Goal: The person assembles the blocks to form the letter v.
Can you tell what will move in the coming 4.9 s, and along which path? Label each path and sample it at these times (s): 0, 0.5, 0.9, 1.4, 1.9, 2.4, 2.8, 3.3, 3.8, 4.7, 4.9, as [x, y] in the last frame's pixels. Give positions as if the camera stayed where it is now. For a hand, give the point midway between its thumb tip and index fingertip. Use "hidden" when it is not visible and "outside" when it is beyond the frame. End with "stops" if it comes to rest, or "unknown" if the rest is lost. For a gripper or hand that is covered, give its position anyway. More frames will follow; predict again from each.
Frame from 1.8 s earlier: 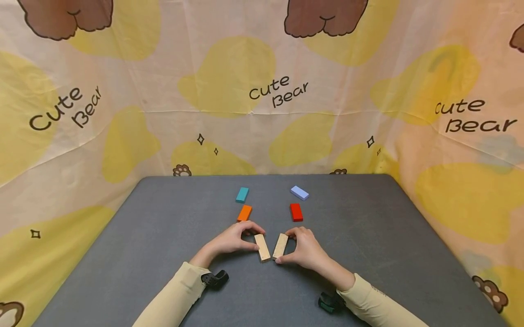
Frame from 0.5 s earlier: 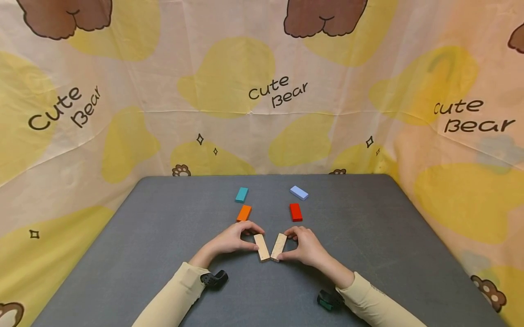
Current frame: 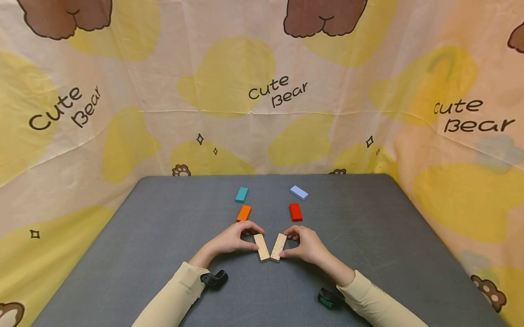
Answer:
right hand: [279, 246] [279, 246] [279, 244] [283, 236] [287, 224] [292, 215] stops

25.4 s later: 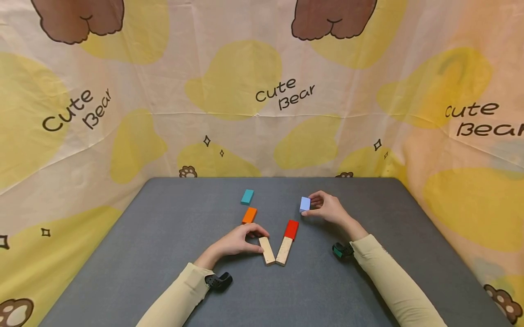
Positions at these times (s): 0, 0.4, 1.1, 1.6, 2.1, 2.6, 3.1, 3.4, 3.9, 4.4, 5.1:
light blue block: [305, 204] [304, 205] [301, 206] [299, 208] [298, 209] stops

